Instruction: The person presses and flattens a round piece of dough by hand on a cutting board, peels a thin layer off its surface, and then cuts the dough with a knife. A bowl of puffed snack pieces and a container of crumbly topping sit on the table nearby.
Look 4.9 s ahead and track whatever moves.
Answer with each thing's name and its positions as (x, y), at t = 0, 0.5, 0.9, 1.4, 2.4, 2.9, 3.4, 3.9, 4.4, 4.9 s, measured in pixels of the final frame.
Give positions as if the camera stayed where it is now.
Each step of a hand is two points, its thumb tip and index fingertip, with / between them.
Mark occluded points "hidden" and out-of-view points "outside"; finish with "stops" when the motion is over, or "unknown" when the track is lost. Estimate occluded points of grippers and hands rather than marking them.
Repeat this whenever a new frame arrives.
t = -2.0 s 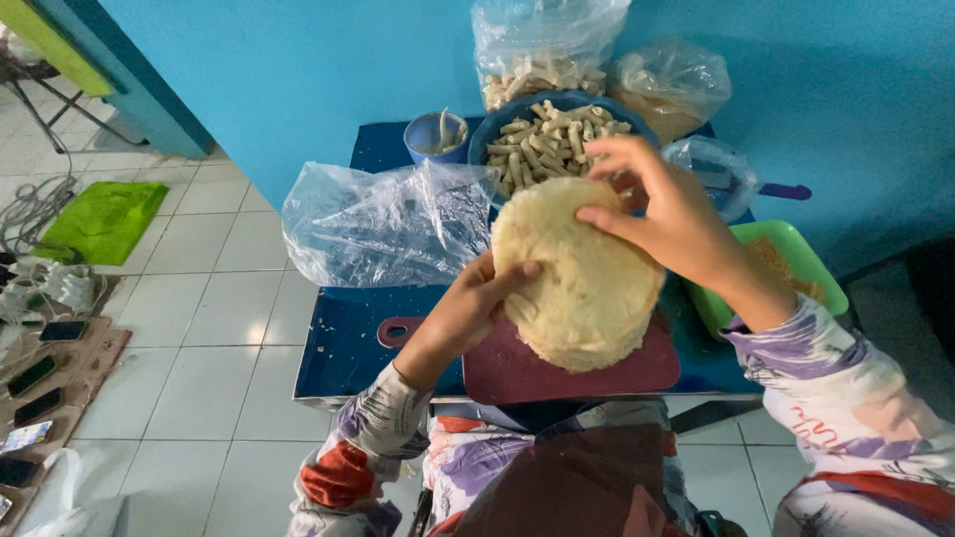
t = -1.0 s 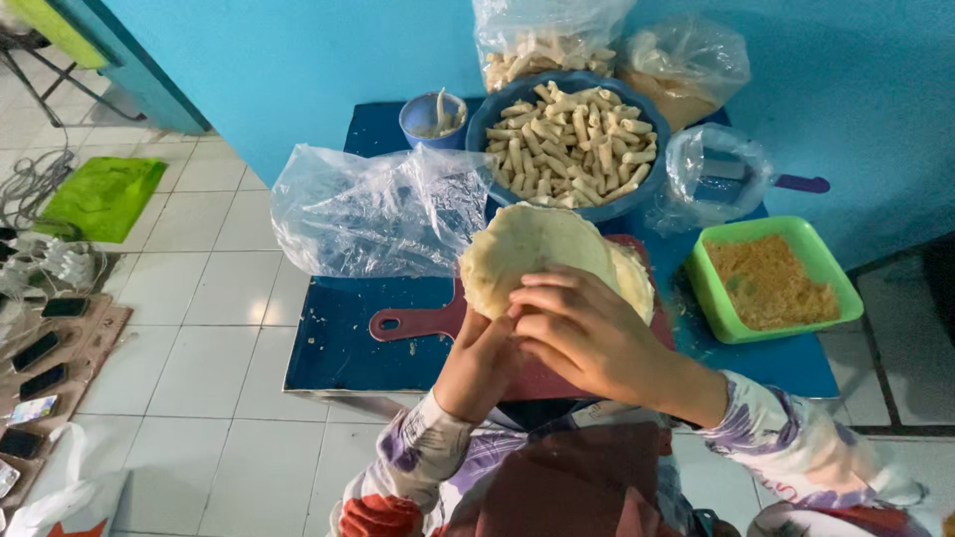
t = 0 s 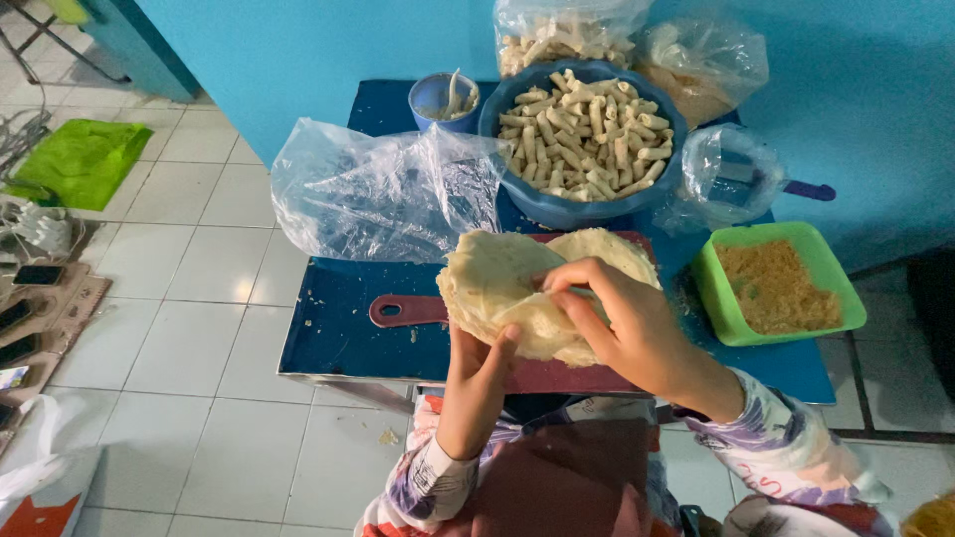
stack of round dough wrappers: (510, 295) (506, 289) (535, 301) (553, 315) (438, 309) (451, 312) (504, 297) (499, 291) (497, 293) (514, 307)
thin round dough wrapper: hidden (506, 277) (516, 265) (546, 264) (637, 205) (587, 290) stops
left hand: (510, 329)/(480, 283) (515, 334)/(491, 291) (513, 324)/(490, 280) (530, 337)/(520, 301) (404, 331)/(412, 327) (420, 323)/(429, 311) (466, 334)/(461, 285) (481, 325)/(464, 276) (486, 315)/(463, 272) (506, 327)/(488, 288)
right hand: (561, 299)/(557, 283) (521, 332)/(512, 299) (533, 263)/(550, 247) (553, 239)/(575, 230) (653, 199)/(667, 202) (552, 337)/(567, 303) (532, 369)/(525, 325) (540, 342)/(540, 323) (544, 339)/(542, 326) (554, 254)/(552, 249)

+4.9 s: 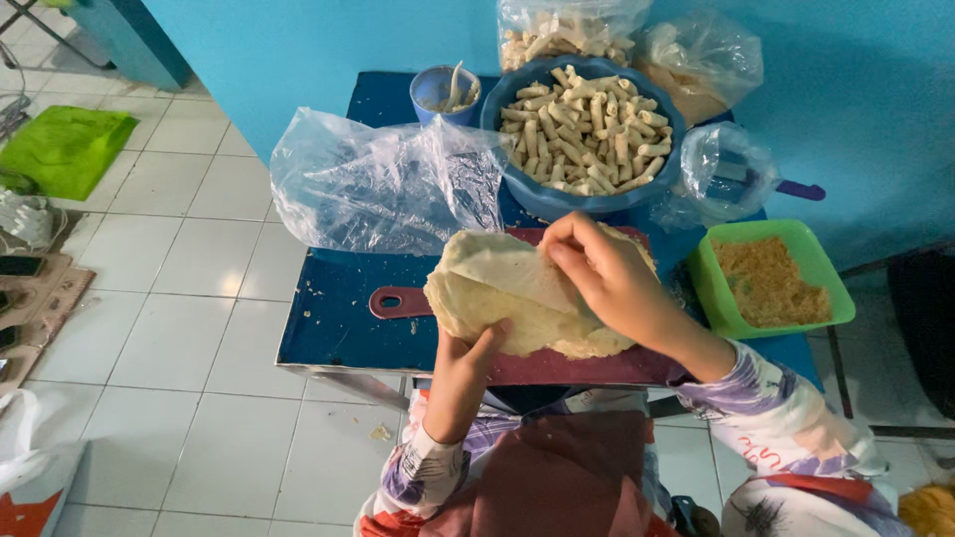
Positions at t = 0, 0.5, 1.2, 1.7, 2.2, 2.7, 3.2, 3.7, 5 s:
stack of round dough wrappers: (510, 301) (501, 301) (527, 338) (419, 312) (430, 312) (449, 311) (489, 291) (493, 277) (494, 300)
thin round dough wrapper: (515, 268) (501, 272) (595, 265) (635, 218) (619, 199) (585, 285) stops
left hand: (502, 321)/(484, 282) (506, 327)/(498, 293) (505, 341)/(507, 317) (378, 320)/(389, 293) (393, 318)/(402, 294) (421, 313)/(422, 283) (438, 308)/(438, 272) (490, 322)/(470, 277) (508, 322)/(477, 275)
right hand: (552, 249)/(550, 244) (489, 338)/(497, 289) (597, 211)/(623, 204) (635, 188)/(647, 188) (616, 229)/(629, 220) (550, 328)/(567, 304) (580, 308)/(575, 282) (517, 322)/(517, 298) (525, 309)/(521, 298)

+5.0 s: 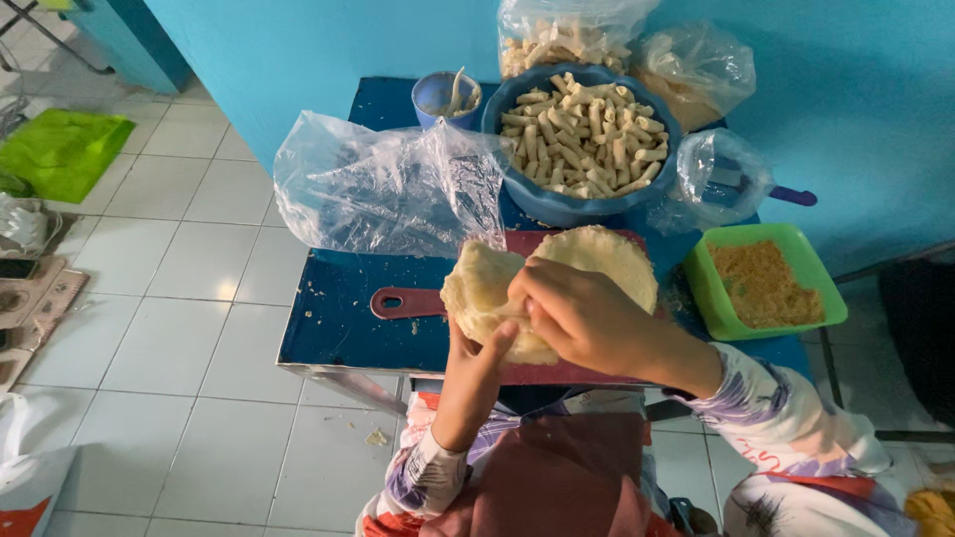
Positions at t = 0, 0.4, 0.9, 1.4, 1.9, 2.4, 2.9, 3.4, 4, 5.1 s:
stack of round dough wrappers: (492, 303) (535, 333) (473, 337) (450, 339) (454, 340) (494, 293) (527, 304) (502, 324) (447, 336) (458, 336)
thin round dough wrapper: (497, 279) (573, 270) (605, 248) (685, 199) (585, 288) (589, 287) (589, 287) (589, 287) (589, 287) hidden
thin round dough wrapper: hidden hidden hidden hidden hidden hidden (528, 264) (586, 275) (674, 241) (584, 289)
left hand: (507, 325)/(476, 278) (498, 334)/(498, 298) (416, 329)/(430, 313) (402, 331)/(415, 293) (410, 331)/(423, 291) (470, 317)/(458, 273) (497, 323)/(481, 280) (462, 335)/(465, 289) (398, 327)/(409, 279) (420, 328)/(432, 280)
right hand: (524, 310)/(520, 299) (563, 226)/(585, 217) (635, 194)/(643, 205) (696, 161)/(706, 166) (557, 328)/(559, 297) (549, 332)/(544, 296) (556, 240)/(559, 234) (587, 212)/(600, 191) (670, 185)/(665, 171) (559, 305)/(571, 296)

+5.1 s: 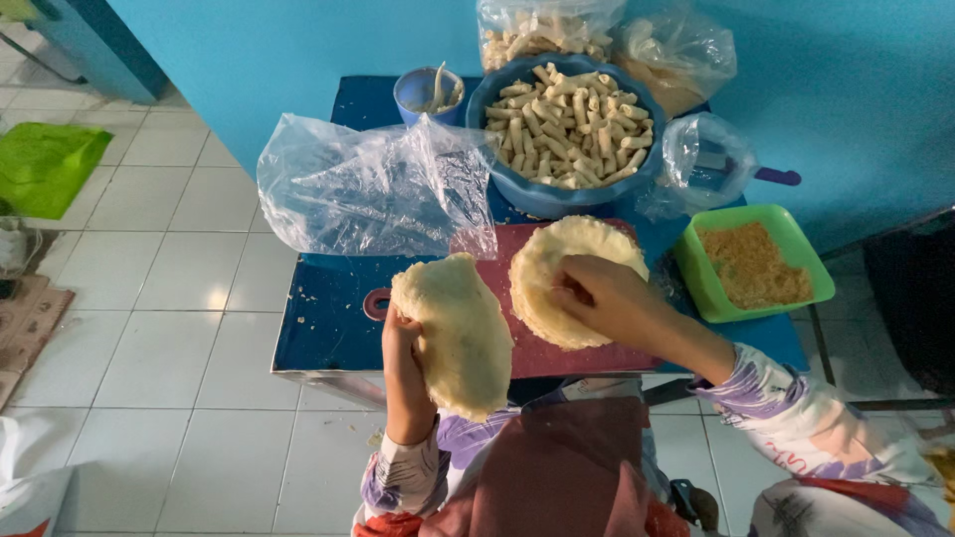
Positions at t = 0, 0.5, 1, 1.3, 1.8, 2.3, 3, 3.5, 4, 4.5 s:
stack of round dough wrappers: (454, 333) (451, 331) (450, 328) (454, 329) (458, 320) (504, 304) (502, 349) (486, 316) (475, 300) (466, 294)
left hand: (415, 327)/(424, 278) (414, 324)/(422, 277) (411, 325)/(420, 277) (414, 322)/(424, 274) (415, 310)/(422, 263) (473, 310)/(463, 265) (490, 392)/(477, 339) (485, 351)/(454, 297) (489, 334)/(449, 282) (476, 323)/(436, 273)
right hand: (553, 296)/(564, 286) (622, 228)/(621, 217) (612, 251)/(612, 243) (598, 258)/(603, 238) (542, 333)/(523, 282) (552, 317)/(531, 277) (545, 427)/(536, 331) (523, 364)/(524, 313) (522, 333)/(520, 312) (520, 321)/(520, 305)

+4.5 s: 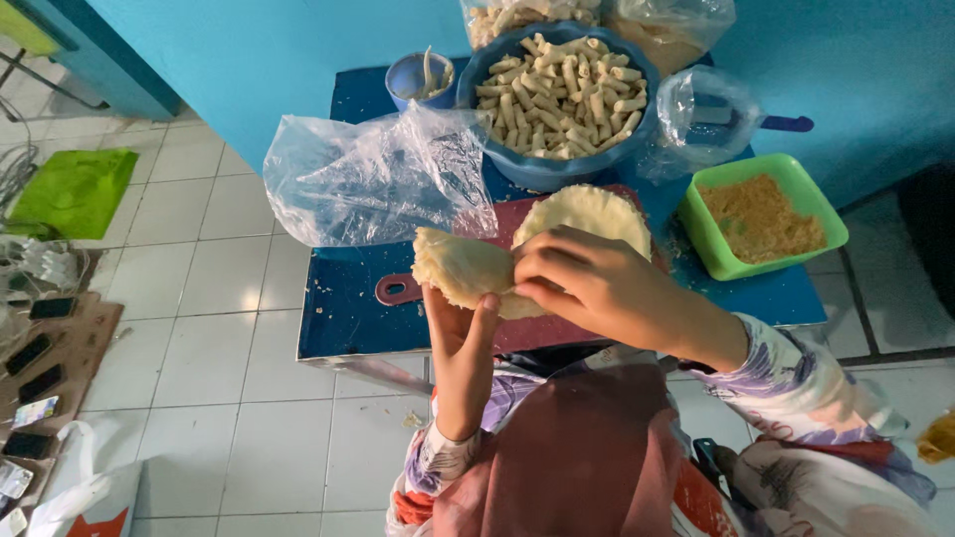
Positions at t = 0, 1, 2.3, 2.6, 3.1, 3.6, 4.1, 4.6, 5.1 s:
stack of round dough wrappers: (475, 273) (501, 268) (461, 265) (475, 265) (471, 267) (468, 268) (469, 267) (478, 268) (460, 239)
thin round dough wrapper: hidden (496, 229) (580, 247) stops
left hand: (488, 301)/(446, 256) (485, 301)/(472, 263) (416, 266)/(435, 244) (438, 266)/(450, 239) (439, 270)/(445, 242) (435, 271)/(443, 243) (436, 270)/(442, 242) (448, 273)/(453, 246) (488, 267)/(462, 244)
right hand: (526, 295)/(525, 279) (518, 210)/(522, 190) (561, 271)/(548, 249) (558, 277)/(554, 240) (628, 210)/(614, 187) (635, 225)/(649, 209) (640, 218)/(648, 206) (601, 229)/(606, 193) (490, 241)/(449, 197)

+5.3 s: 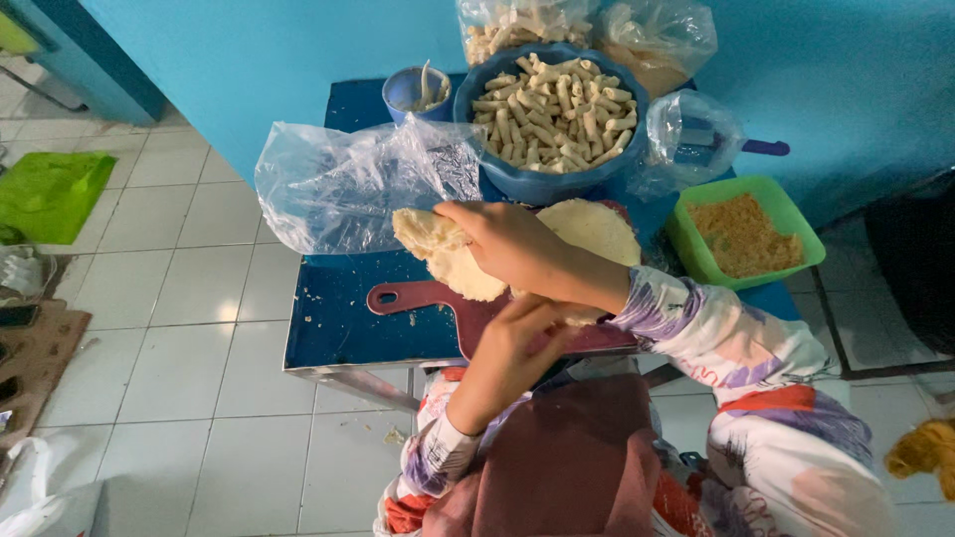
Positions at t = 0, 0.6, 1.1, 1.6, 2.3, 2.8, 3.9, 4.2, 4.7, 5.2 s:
stack of round dough wrappers: (452, 254) (472, 259) (465, 266) (464, 275) (456, 279) (469, 288) (471, 288) (420, 302) (432, 303) (441, 302)
thin round dough wrapper: hidden hidden hidden hidden hidden (472, 277) (564, 213) (600, 167) (585, 210) (569, 264)
left hand: (567, 332)/(570, 308) (520, 302)/(525, 296) (472, 288)/(474, 252) (481, 301)/(467, 258) (477, 302)/(464, 266) (484, 306)/(465, 269) (418, 331)/(428, 293) (385, 335)/(395, 304) (399, 330)/(412, 298) (406, 327)/(420, 290)
right hand: (472, 241)/(437, 204) (504, 251)/(474, 215) (490, 290)/(458, 232) (512, 274)/(485, 264) (509, 298)/(480, 274) (507, 275)/(503, 263) (576, 156)/(589, 143) (601, 145)/(609, 144) (589, 205)/(589, 195) (591, 224)/(596, 217)

